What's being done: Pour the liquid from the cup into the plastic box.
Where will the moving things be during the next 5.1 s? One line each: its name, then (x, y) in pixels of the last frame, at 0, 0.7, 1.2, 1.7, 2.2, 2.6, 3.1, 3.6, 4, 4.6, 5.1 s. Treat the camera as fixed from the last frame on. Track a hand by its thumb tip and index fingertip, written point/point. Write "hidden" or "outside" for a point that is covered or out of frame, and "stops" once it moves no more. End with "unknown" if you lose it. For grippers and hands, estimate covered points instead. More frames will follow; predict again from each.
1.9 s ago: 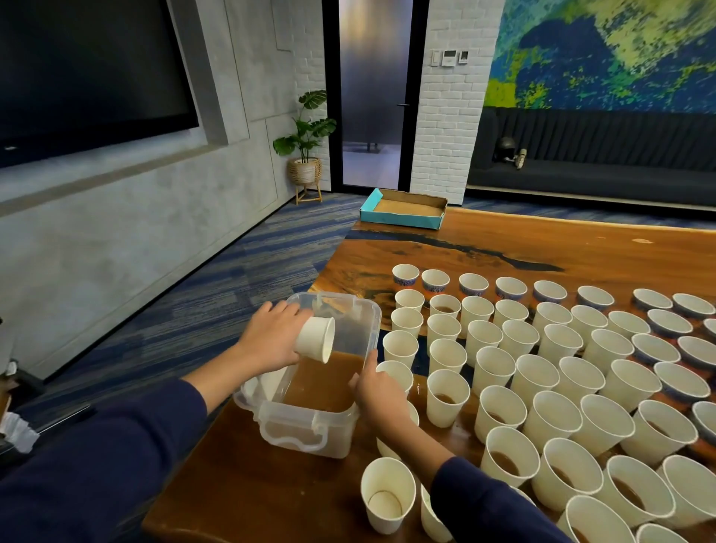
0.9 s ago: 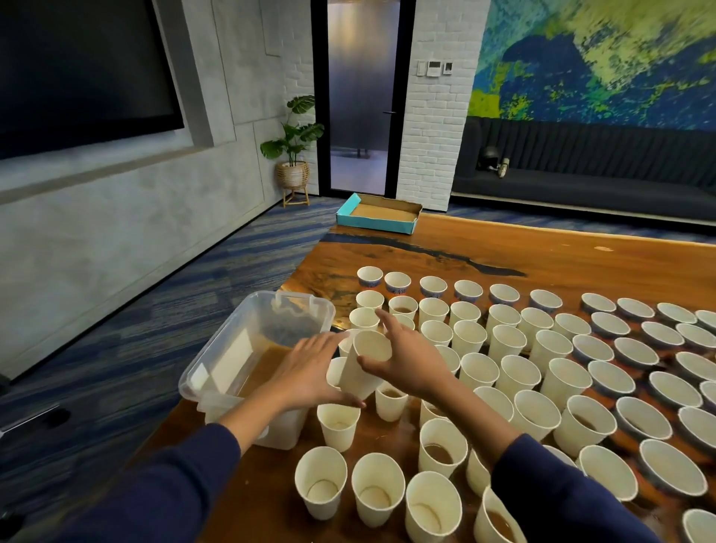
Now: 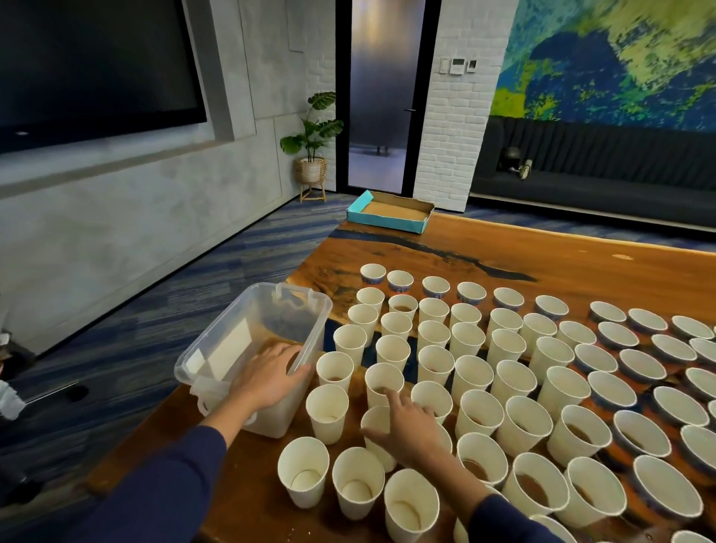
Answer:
white paper cup: (384, 383) (376, 382) (364, 347) (308, 299) (261, 307) (247, 309) (246, 308) (251, 306) (256, 303) (262, 307) (262, 302)
left hand: (308, 359)/(302, 339) (309, 358)/(302, 340) (320, 367)/(305, 321) (324, 332)/(315, 296) (259, 328)/(268, 286) (243, 321)/(258, 285) (241, 319)/(258, 286) (242, 313)/(264, 283) (242, 310)/(270, 283) (226, 308)/(266, 291) (229, 319)/(257, 285)
right hand: (359, 423)/(381, 383) (358, 387)/(389, 350) (344, 343)/(373, 299) (282, 292)/(318, 256) (306, 317)/(336, 315) (306, 326)/(325, 314) (307, 328)/(324, 317) (308, 332)/(324, 323) stops

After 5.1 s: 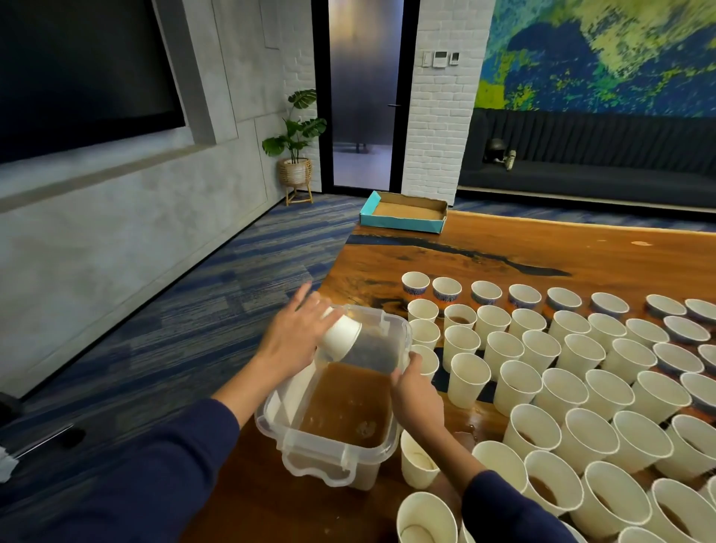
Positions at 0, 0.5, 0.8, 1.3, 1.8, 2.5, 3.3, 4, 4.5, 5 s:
white paper cup: (339, 335) (340, 329) (333, 320) (403, 313) (473, 378) (468, 432) (480, 421) stops
white paper cup: (416, 405) (416, 405) (416, 405) (416, 405) (416, 405) (416, 405) (421, 392) (404, 312) (338, 319) (317, 333)
left hand: (296, 358)/(323, 314) (297, 355)/(326, 310) (324, 346)/(326, 297) (411, 337)/(388, 290) (411, 365)/(393, 329) (411, 366)/(401, 343) (410, 364)/(401, 343) (418, 344)/(401, 303) (342, 344)/(328, 297) (308, 349)/(317, 305)
right hand: (394, 370)/(407, 351) (395, 365)/(408, 349) (392, 351)/(414, 326) (388, 315)/(419, 265) (459, 380)/(482, 342) (432, 391)/(462, 360) (403, 389)/(430, 352) (381, 310)/(409, 262) (387, 358)/(408, 331) (387, 368)/(409, 335)

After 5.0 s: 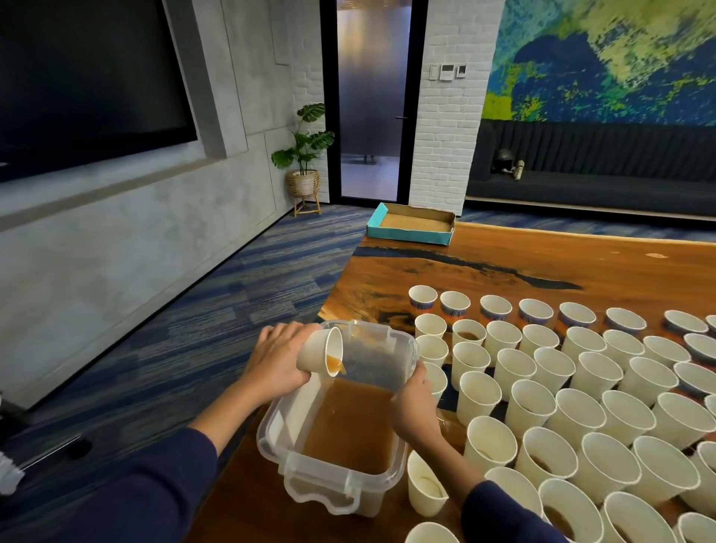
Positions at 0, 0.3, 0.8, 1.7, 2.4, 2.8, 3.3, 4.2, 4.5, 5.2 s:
white paper cup: (321, 350) (321, 350) (321, 336) (333, 355) (342, 380) (351, 376) (350, 372) (408, 353) (460, 354) (438, 418)
left hand: (312, 367)/(322, 321) (307, 360)/(323, 316) (301, 349)/(324, 308) (285, 371)/(337, 337) (306, 361)/(354, 348) (311, 368)/(361, 353) (306, 368)/(353, 354) (413, 378)/(396, 320) (338, 348)/(326, 322) (295, 346)/(292, 338)
right hand: (394, 388)/(416, 353) (389, 392)/(415, 353) (395, 389)/(419, 354) (391, 389)/(416, 354) (397, 394)/(419, 356) (393, 394)/(418, 355) (395, 391)/(419, 354) (389, 341)/(408, 308) (438, 343)/(461, 306) (418, 420)/(441, 384)

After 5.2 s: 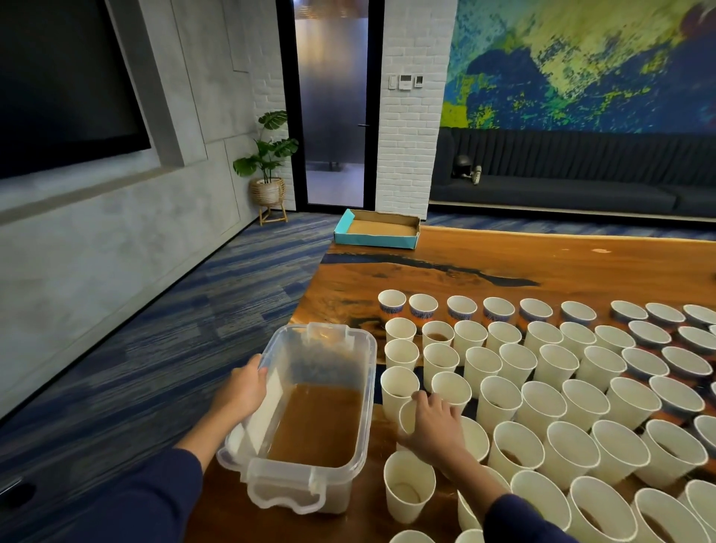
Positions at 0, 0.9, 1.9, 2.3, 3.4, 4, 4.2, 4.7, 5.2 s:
white paper cup: (411, 423) (398, 404) stops
white paper cup: (398, 390) (383, 372) (312, 311) (279, 324) (274, 325) (280, 322) (283, 322) (294, 339) (298, 352)
left hand: (262, 360)/(259, 353) (263, 356)/(260, 346) (341, 354)/(324, 309) (285, 353)/(278, 307) (254, 351)/(273, 306) (245, 352)/(277, 306) (245, 352)/(280, 306) (248, 361)/(296, 324) (247, 354)/(290, 323)
right hand: (392, 426)/(413, 388) (381, 388)/(402, 351) (301, 318)/(328, 281) (360, 346)/(375, 339) (364, 359)/(371, 347) (364, 360)/(371, 348) (364, 362)/(369, 350) (364, 360)/(370, 349) (362, 371)/(369, 352)

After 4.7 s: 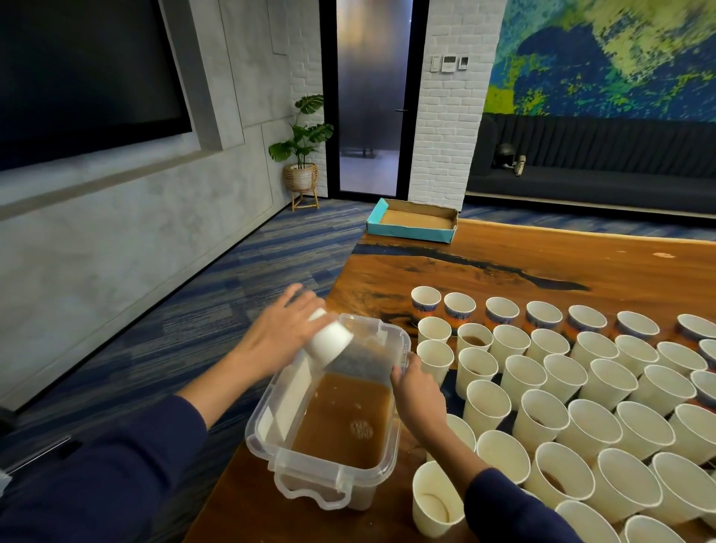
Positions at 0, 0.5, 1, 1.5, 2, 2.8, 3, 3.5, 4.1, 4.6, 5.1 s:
white paper cup: (327, 338) (330, 351) (333, 332) (375, 329) (440, 361) (435, 400) stops
white paper cup: (486, 406) (486, 406) (486, 406) (486, 406) (486, 406) (486, 406) (476, 404) (472, 402) (381, 330) (316, 340) (295, 359)
left hand: (278, 354)/(328, 319) (277, 347)/(322, 318) (283, 349)/(321, 312) (375, 359)/(364, 301) (298, 365)/(282, 331) (294, 361)/(288, 339) (293, 360)/(288, 338) (294, 358)/(287, 337) (319, 360)/(299, 319) (347, 363)/(327, 317) (296, 402)/(295, 341)
right hand: (397, 362)/(403, 350) (394, 373)/(401, 353) (396, 364)/(403, 351) (361, 329)/(380, 285) (430, 360)/(456, 323) (440, 376)/(465, 350) (465, 394)/(478, 364) (462, 397)/(480, 363) (382, 318)/(394, 276) (340, 316)/(357, 284) (386, 380)/(404, 346)

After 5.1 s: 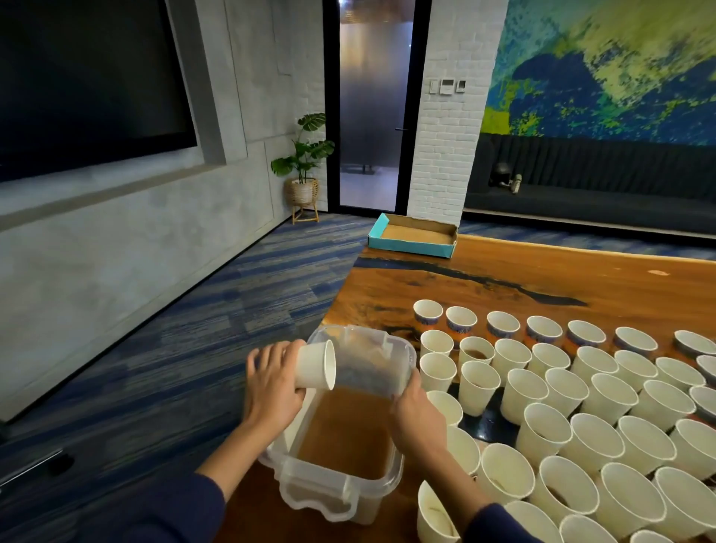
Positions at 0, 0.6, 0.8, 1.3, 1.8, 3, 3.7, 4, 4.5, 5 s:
white paper cup: (313, 365) (319, 376) (321, 377) (314, 384) (318, 387) (332, 382) (488, 367) (487, 414) (490, 426) (490, 426)
left hand: (301, 414)/(302, 351) (284, 424)/(301, 367) (281, 427)/(301, 371) (301, 390)/(321, 344) (303, 400)/(317, 355) (302, 431)/(317, 370) (342, 363)/(328, 328) (301, 368)/(292, 334) (297, 371)/(291, 335) (295, 373)/(292, 334)
right hand: (391, 392)/(409, 358) (398, 400)/(415, 358) (399, 403)/(414, 359) (401, 404)/(415, 360) (397, 392)/(407, 353) (389, 381)/(404, 353) (474, 358)/(491, 327) (467, 415)/(485, 379) (465, 378)/(489, 365) (460, 387)/(483, 356)

